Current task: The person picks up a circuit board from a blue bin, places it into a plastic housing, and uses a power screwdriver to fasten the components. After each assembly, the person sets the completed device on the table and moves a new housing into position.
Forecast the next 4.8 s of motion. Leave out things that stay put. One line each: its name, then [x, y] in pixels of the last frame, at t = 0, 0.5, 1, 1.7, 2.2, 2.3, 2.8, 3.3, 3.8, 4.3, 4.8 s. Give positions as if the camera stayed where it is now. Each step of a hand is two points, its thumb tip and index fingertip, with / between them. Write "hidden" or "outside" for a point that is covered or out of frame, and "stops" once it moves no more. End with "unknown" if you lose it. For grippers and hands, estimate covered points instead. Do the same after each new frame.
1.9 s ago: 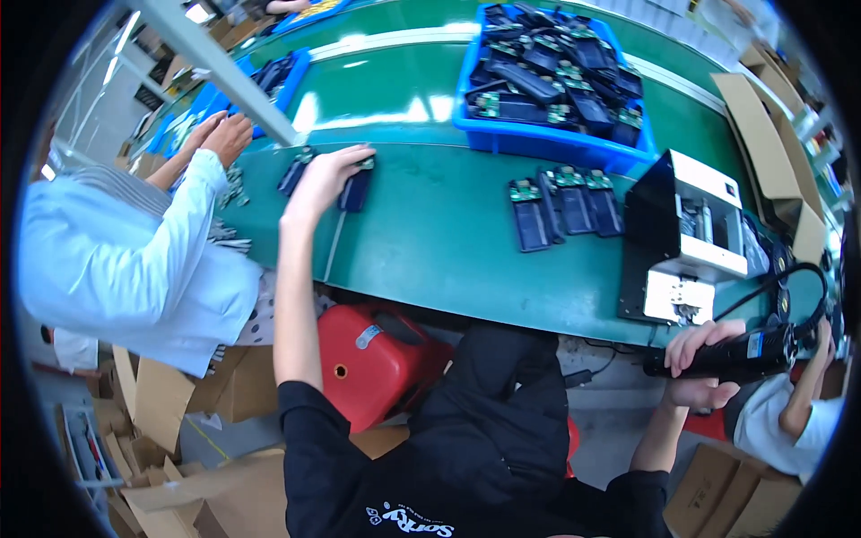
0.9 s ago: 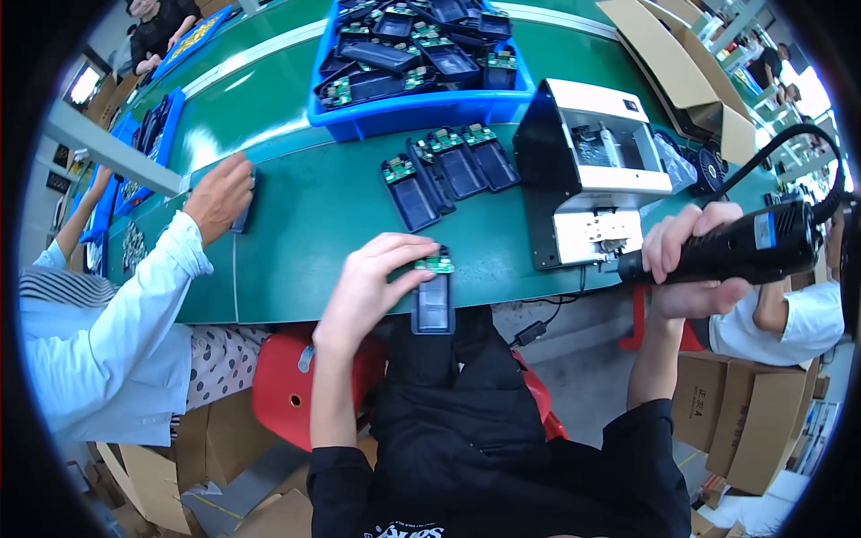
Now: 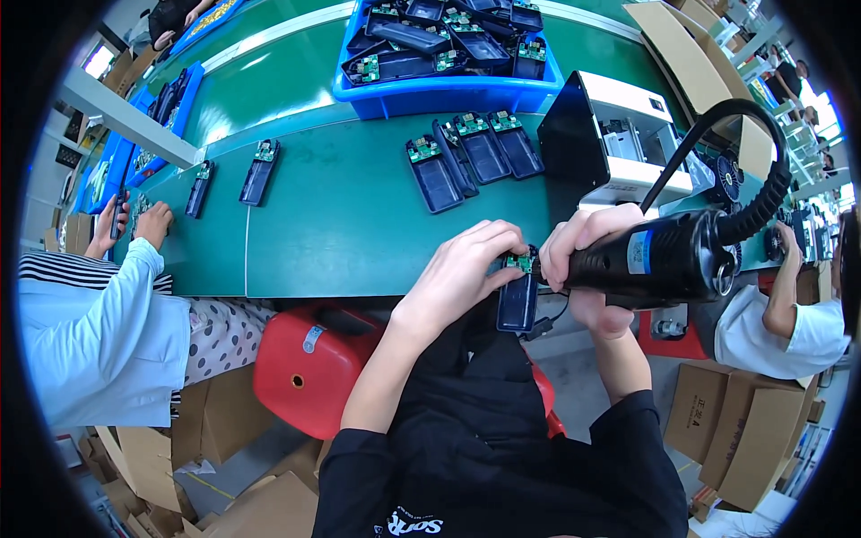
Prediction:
black power screwdriver: [661, 264] [644, 252] [633, 265] [668, 291] [617, 297] [613, 297] [615, 300] [616, 295] [622, 295] [620, 310] [625, 298]
dark housing with circuit board: [518, 289] [519, 289] [520, 291] [504, 296] [406, 23] [412, 31] [444, 31] stops
bunch of dark housings with circuit boards: [472, 157] [472, 157] [472, 157] [472, 157] [472, 157] [472, 157] [472, 157] [485, 153] outside outside outside
left hand: [517, 274]/[517, 252] [517, 274]/[517, 251] [517, 274]/[519, 252] [499, 279]/[502, 258] [398, 8]/outside [407, 12]/outside [394, 179]/[463, 149] [466, 159]/[497, 158] [422, 24]/outside outside [277, 72]/[296, 39]

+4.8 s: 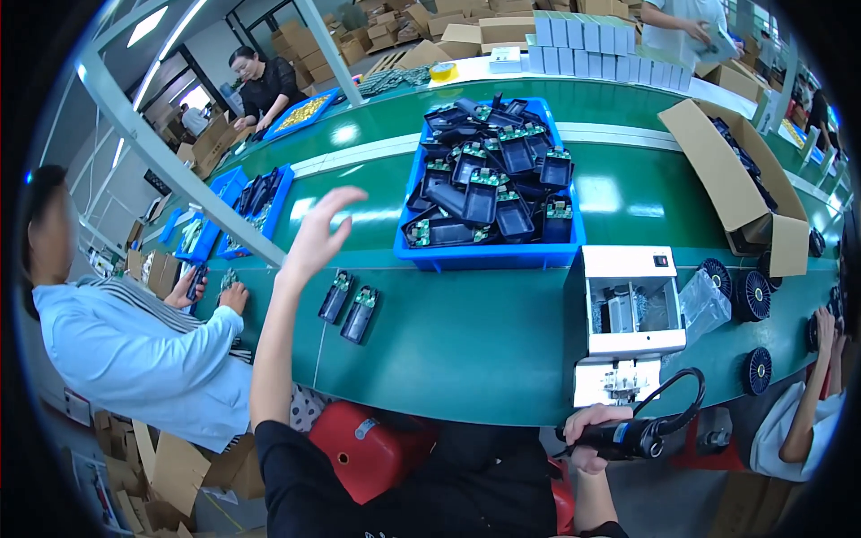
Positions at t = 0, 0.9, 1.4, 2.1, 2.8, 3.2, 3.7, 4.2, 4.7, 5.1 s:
black power screwdriver: [616, 438] [717, 452] [727, 402] [690, 420] [590, 419] [583, 416] [584, 426] [603, 442] [627, 448] [650, 434]
dark housing with circuit board: [359, 315] [431, 364] [521, 415] [527, 425] [528, 425] [527, 425] [525, 425] [521, 426] [521, 305] [531, 307]
left hand: [350, 221]/[364, 194] [431, 346]/[436, 323] [524, 396]/[529, 378] [532, 408]/[534, 391] [534, 408]/[536, 391] [534, 408]/[536, 392] [537, 410]/[539, 392] [531, 404]/[538, 386] [514, 286]/[516, 264] [405, 277]/[408, 266]
right hand: [591, 470]/[600, 415] [741, 492]/[722, 429] [734, 448]/[708, 362] [702, 477]/[685, 392] [570, 483]/[571, 386] [563, 478]/[565, 383] [560, 480]/[559, 397] [573, 495]/[582, 404] [575, 477]/[609, 408] [614, 464]/[625, 403]

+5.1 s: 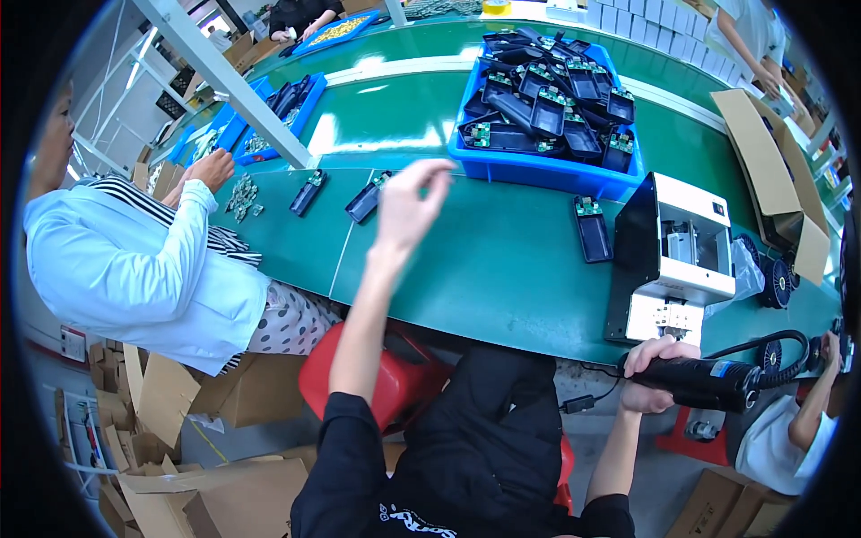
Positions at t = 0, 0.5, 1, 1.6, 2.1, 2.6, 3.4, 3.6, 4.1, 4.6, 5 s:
black power screwdriver: [693, 381] [696, 378] [700, 379] [744, 386] [767, 349] [748, 372] [679, 345] [672, 346] [666, 349] [665, 365] [648, 391]
dark housing with circuit board: [366, 198] [366, 198] [366, 198] [403, 231] [536, 317] [568, 358] [573, 362] [572, 362] [568, 363] [558, 364] [524, 226]
left hand: [457, 181]/[461, 171] [596, 274]/[610, 239] [486, 214]/[512, 196] [401, 218]/[415, 195] [535, 301]/[538, 278] [570, 344]/[573, 325] [576, 350]/[577, 329] [577, 349]/[576, 328] [577, 349]/[579, 328] [562, 349]/[568, 330] [520, 211]/[522, 193]
right hand: [661, 406]/[668, 348] [664, 399]/[667, 348] [675, 402]/[678, 350] [752, 435]/[731, 365] [771, 394]/[744, 319] [752, 427]/[721, 352] [646, 428]/[625, 329] [640, 414]/[623, 326] [630, 398]/[615, 328] [644, 413]/[621, 342] [570, 404]/[591, 357]

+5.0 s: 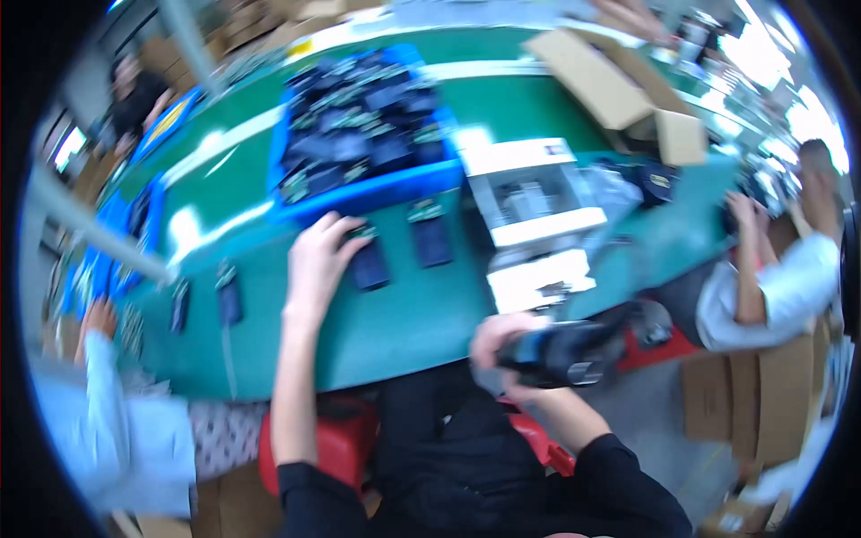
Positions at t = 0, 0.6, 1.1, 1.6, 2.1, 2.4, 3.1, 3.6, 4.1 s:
black power screwdriver: [558, 352] [505, 383] [501, 350] [692, 288] [664, 264] [659, 265] [565, 311] [557, 309] [548, 314]
dark housing with circuit board: [366, 256] [407, 236] stops
dark housing with circuit board: [229, 295] [230, 293] [273, 314] [354, 330] [426, 342] [449, 347] [471, 363] stops
left hand: [361, 241]/[356, 223] [220, 276]/[223, 257] [260, 303]/[260, 280] [347, 314]/[345, 290] [426, 327]/[415, 306] [449, 332]/[439, 313] [476, 346]/[468, 325] stops
right hand: [486, 401]/[483, 349] [466, 403]/[462, 341] [470, 387]/[469, 341] [715, 337]/[640, 280] [676, 314]/[608, 254] [672, 313]/[605, 260] [558, 390]/[501, 309] [551, 385]/[493, 312] [538, 379]/[489, 316]

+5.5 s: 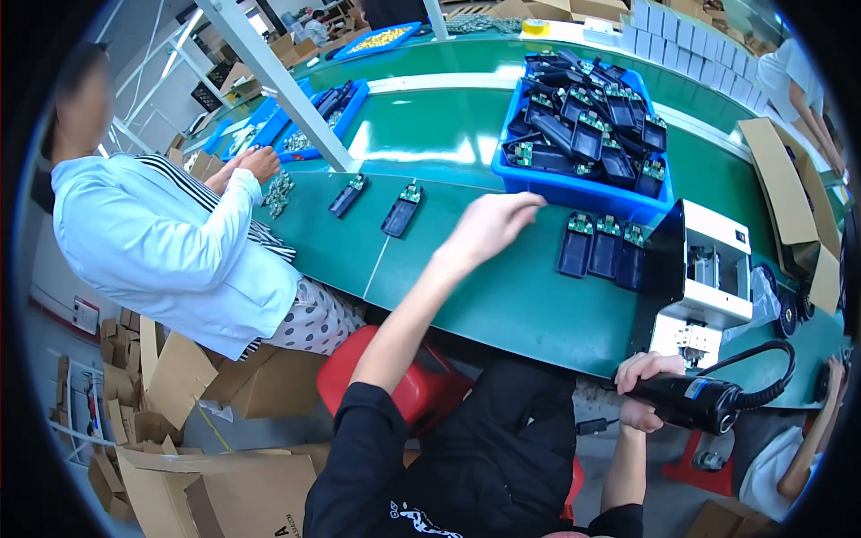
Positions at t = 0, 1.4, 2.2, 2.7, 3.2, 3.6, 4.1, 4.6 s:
black power screwdriver: [683, 399] [773, 388] [760, 385] [698, 369] [693, 364] [680, 362] [677, 369] [688, 382]
dark housing with circuit board: [402, 211] [562, 334] [601, 374] [603, 377] [602, 378] [601, 381] [600, 379] [592, 382]
left hand: [533, 213]/[537, 205] [559, 325]/[563, 304] [600, 362]/[606, 343] [602, 366]/[608, 348] [601, 367]/[609, 348] [601, 368]/[604, 347] [601, 369]/[606, 348] [589, 370]/[600, 351]
right hand: [650, 436]/[649, 370] [769, 434]/[754, 358] [756, 432]/[729, 365] [661, 422]/[651, 345] [652, 419]/[643, 345] [637, 399]/[633, 344] [632, 404]/[632, 347] [654, 408]/[642, 360]

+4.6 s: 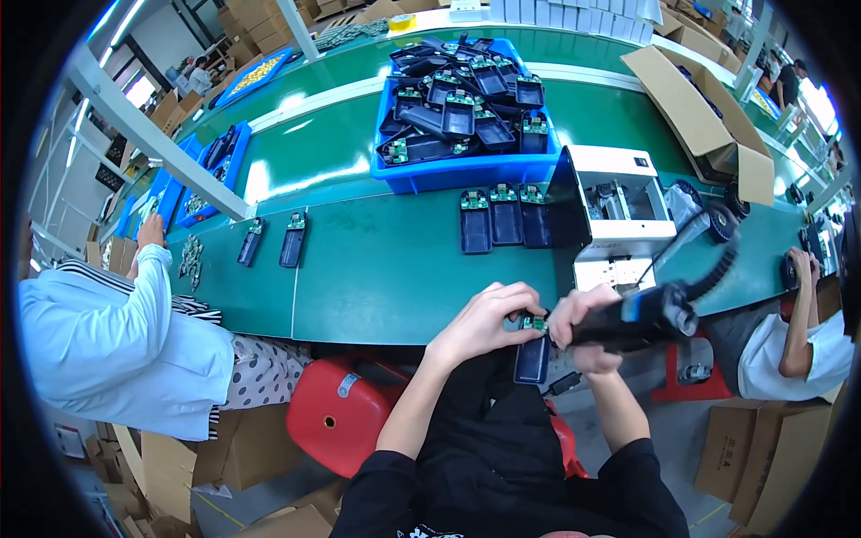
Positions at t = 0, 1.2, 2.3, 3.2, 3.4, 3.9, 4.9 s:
black power screwdriver: [630, 320] [605, 339] [613, 338] [692, 353] [735, 347] [725, 278] [609, 296]
dark housing with circuit board: [533, 348] [535, 225] stops
dark housing with circuit board: [292, 239] [292, 239] [292, 239] [316, 249] [346, 254] [470, 311] [514, 336]
left hand: [529, 337]/[534, 316] [455, 205]/[453, 196] [404, 252]/[403, 232] [320, 233]/[321, 215] [343, 243]/[343, 224] [466, 299]/[458, 278] [519, 327]/[510, 306]
right hand: [600, 357]/[575, 313] [570, 387]/[559, 320] [583, 381]/[567, 318] [680, 409]/[643, 332] [742, 412]/[710, 325] [727, 323]/[683, 261] [588, 370]/[548, 289]

